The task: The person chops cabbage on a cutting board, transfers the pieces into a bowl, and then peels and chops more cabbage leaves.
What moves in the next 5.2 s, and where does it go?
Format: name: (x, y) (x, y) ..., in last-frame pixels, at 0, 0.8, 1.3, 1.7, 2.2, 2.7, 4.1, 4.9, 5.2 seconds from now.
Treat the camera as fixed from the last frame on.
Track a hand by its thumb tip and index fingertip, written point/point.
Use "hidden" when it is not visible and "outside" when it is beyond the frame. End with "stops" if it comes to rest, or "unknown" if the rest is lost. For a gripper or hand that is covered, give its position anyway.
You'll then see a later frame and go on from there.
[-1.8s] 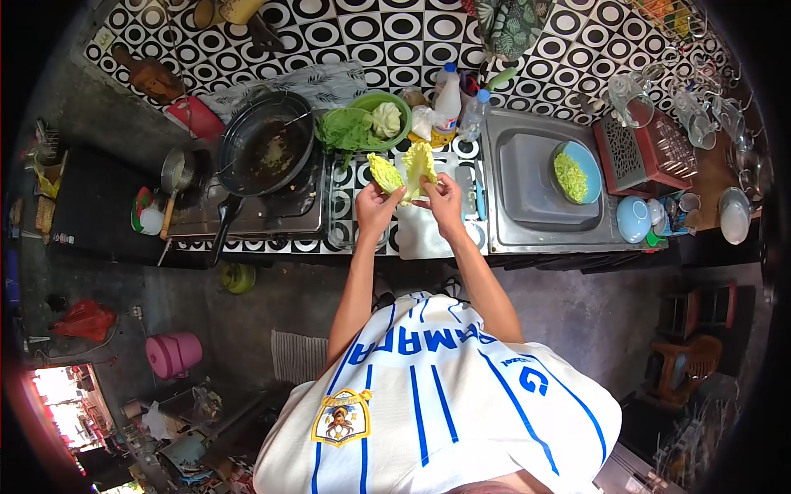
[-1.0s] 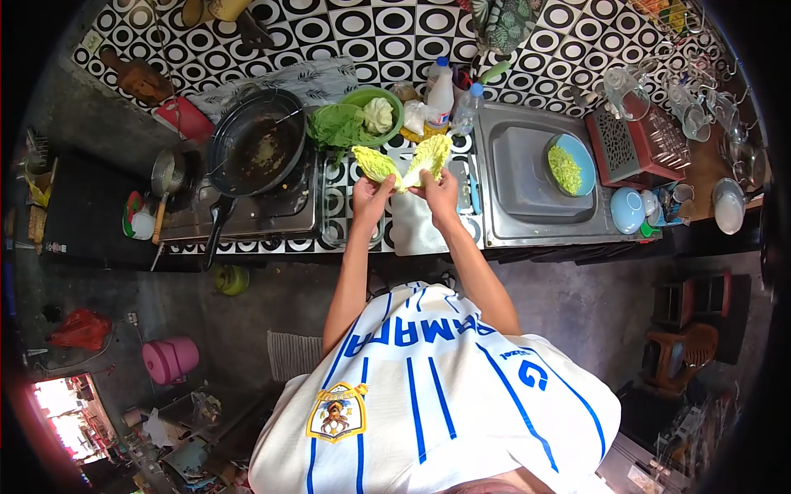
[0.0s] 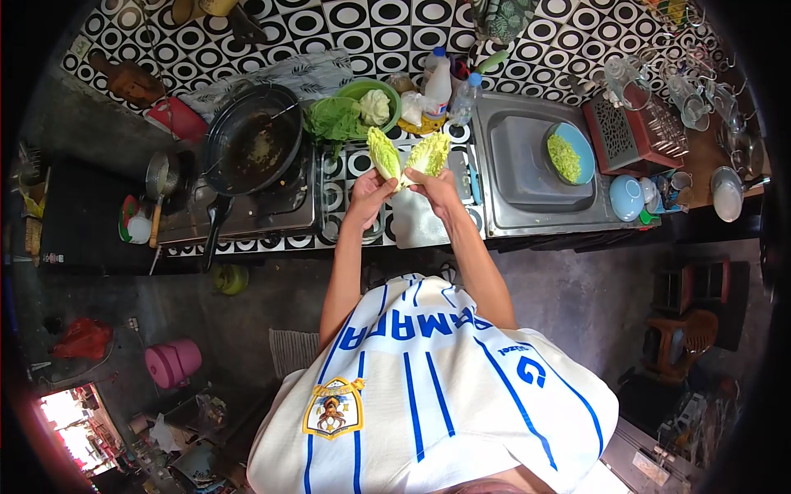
small napa cabbage heart: (384, 156) (371, 169) (381, 173) (378, 126) stops
napa cabbage leaf with white stem: (428, 157) (432, 172) (418, 181) (417, 187) (417, 187) (407, 179) (346, 203) (350, 207) (348, 200)
left hand: (395, 180)/(395, 168) (382, 195)/(377, 180) (389, 199)/(380, 182) (377, 155)/(369, 133) (371, 161)/(365, 144) (364, 210)/(361, 194) (341, 221)/(337, 205) (345, 218)/(341, 201) (349, 198)/(346, 176)
right hand: (408, 170)/(410, 165) (426, 187)/(432, 184) (419, 184)/(432, 177) (380, 142)/(387, 129) (404, 149)/(412, 138) (419, 195)/(429, 190) (367, 207)/(363, 203) (374, 205)/(371, 205) (357, 198)/(357, 194)

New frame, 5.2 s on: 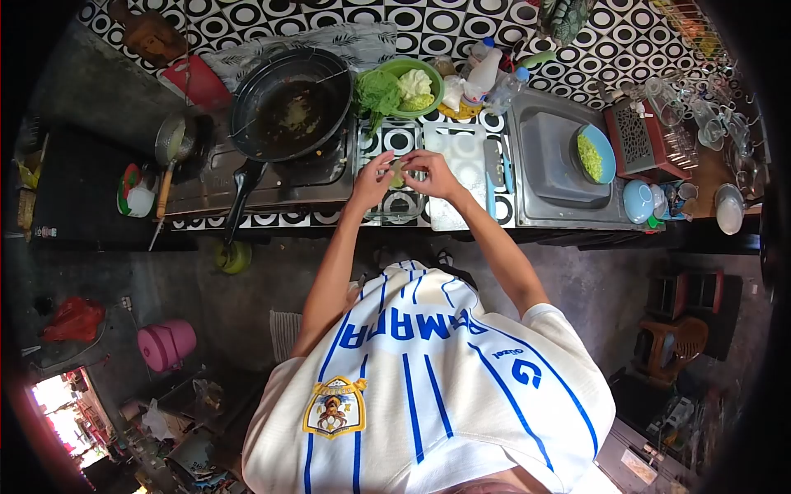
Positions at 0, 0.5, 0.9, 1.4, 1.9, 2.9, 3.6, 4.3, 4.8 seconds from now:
napa cabbage leaf with white stem: (397, 175) (405, 170) (397, 166) (397, 177) (400, 179) (397, 174) (404, 190) (403, 180) (406, 174)
left hand: (393, 174)/(391, 152) (407, 176)/(403, 167) (393, 173)/(381, 159) (389, 192)/(376, 177) (387, 194)/(373, 177) (396, 165)/(397, 167) (397, 165)/(396, 165) (390, 156)/(389, 157) (396, 156)/(393, 157)
right hand: (406, 175)/(406, 170) (411, 168)/(414, 151) (402, 178)/(407, 162) (404, 179)/(407, 161) (404, 180)/(410, 170) (412, 192)/(406, 185) (404, 174)/(415, 162) (402, 169)/(405, 168) (402, 161)/(404, 160)

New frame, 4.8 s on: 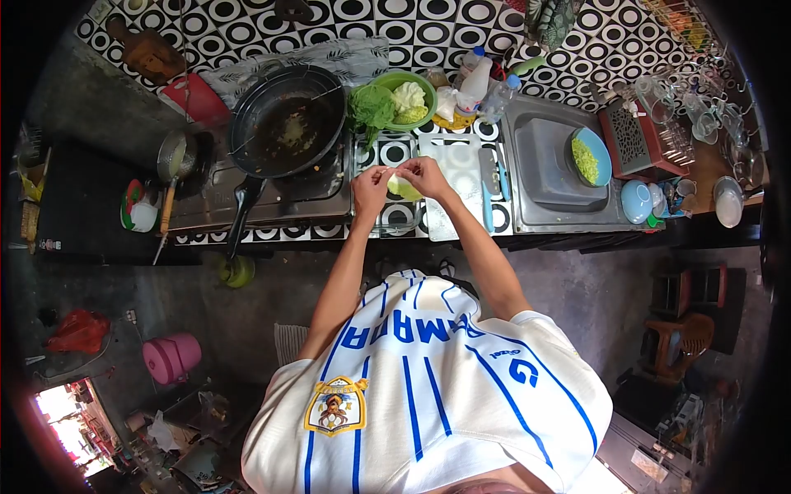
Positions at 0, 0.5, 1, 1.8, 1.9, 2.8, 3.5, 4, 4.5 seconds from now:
napa cabbage leaf with white stem: (402, 186) (404, 177) (393, 165) (396, 177) (399, 182) (402, 175) (407, 167) (400, 172) (402, 174)
left hand: (391, 170)/(389, 170) (386, 179)/(382, 171) (392, 188)/(392, 187) (396, 173)/(396, 174) (397, 173)/(396, 170) (391, 163)/(392, 168) (400, 175)/(399, 174) (404, 178)/(402, 171) (405, 180)/(402, 173)
right hand: (397, 174)/(399, 173) (411, 166)/(415, 159) (396, 179)/(403, 168) (402, 190)/(402, 181) (405, 193)/(404, 185) (409, 186)/(409, 177) (412, 179)/(413, 173) (418, 170)/(420, 167) (423, 155)/(418, 161)

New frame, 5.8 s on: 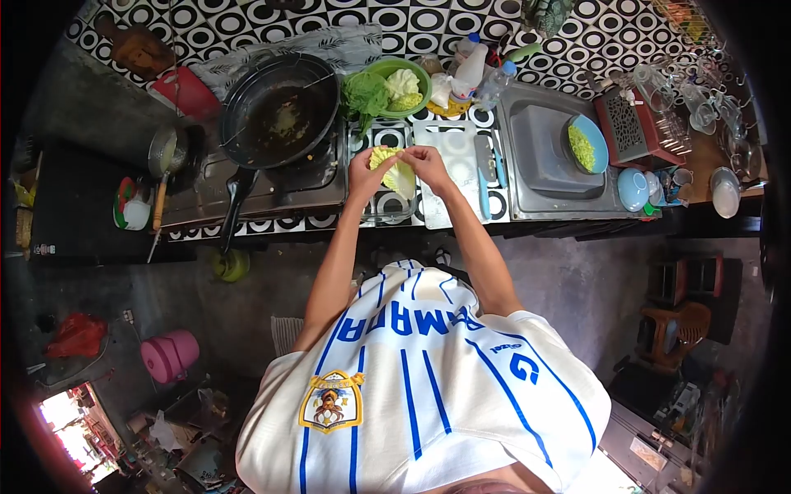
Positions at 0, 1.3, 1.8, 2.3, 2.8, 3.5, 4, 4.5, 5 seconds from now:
right hand: (399, 155)/(398, 158) (400, 152)/(399, 157) (403, 150)/(402, 153) (402, 151)/(401, 154) (402, 158)/(403, 157) (401, 164)/(399, 158) (401, 172)/(403, 159) stops

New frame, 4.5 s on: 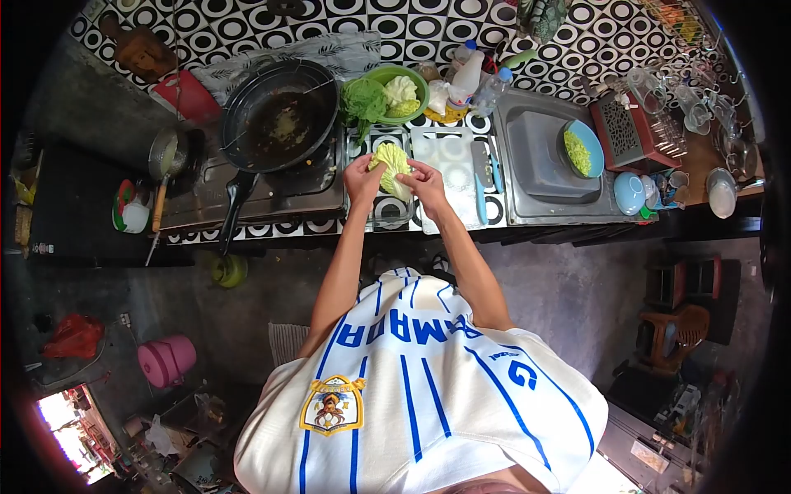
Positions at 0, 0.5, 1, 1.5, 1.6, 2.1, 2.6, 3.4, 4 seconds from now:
napa cabbage leaf with white stem: (392, 169) (394, 167) (394, 162) (385, 171) (382, 172) (381, 170) (438, 172) (453, 169) (453, 170)
small blue-handled knife: (496, 169) (496, 169) (496, 169) (496, 169) (496, 169) (496, 169) (496, 169) (493, 163) (461, 180)
left hand: (384, 162)/(377, 155) (381, 155)/(375, 148) (389, 171)/(383, 158) (381, 162)/(376, 149) (379, 161)/(374, 151) (365, 169)/(357, 155) (411, 182)/(404, 172) (459, 188)/(453, 167) (445, 189)/(446, 167)
right hand: (398, 177)/(403, 163) (400, 176)/(407, 162) (401, 170)/(406, 158) (393, 184)/(397, 170) (390, 191)/(395, 173) (397, 180)/(398, 175) (457, 171)/(456, 163) (498, 181)/(502, 171) (463, 190)/(464, 176)

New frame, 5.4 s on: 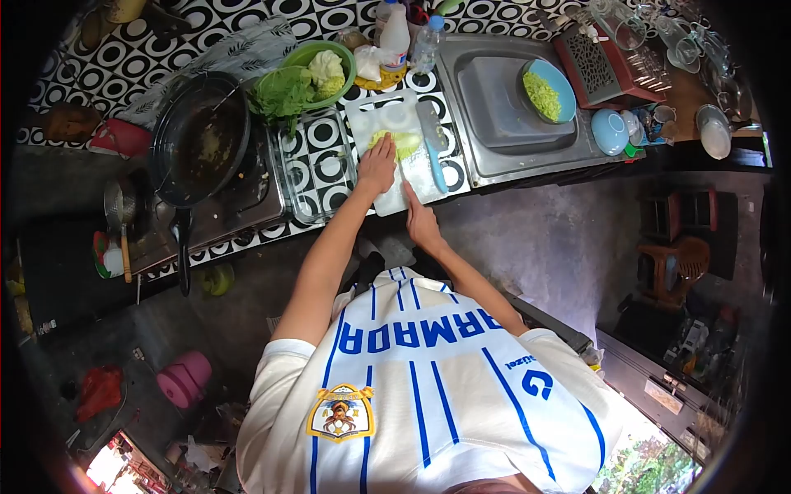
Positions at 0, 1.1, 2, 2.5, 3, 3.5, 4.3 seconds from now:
leafy cabbage leaf tip: hidden (365, 133) (334, 143) stops
small blue-handled knife: (403, 177) (412, 137) (424, 142) (427, 155) (420, 159) (405, 158) (399, 154)
left hand: (394, 166)/(392, 141) (370, 134)/(360, 120) (396, 150)/(395, 134) (410, 153)/(405, 143) (384, 145)/(377, 141) (389, 159)/(391, 143) (389, 157)/(386, 139)
right hand: (412, 206)/(410, 181) (423, 157)/(424, 143) (431, 159)/(433, 150) (434, 173)/(433, 156) (428, 175)/(425, 155) (408, 185)/(412, 155) (405, 177)/(400, 146)

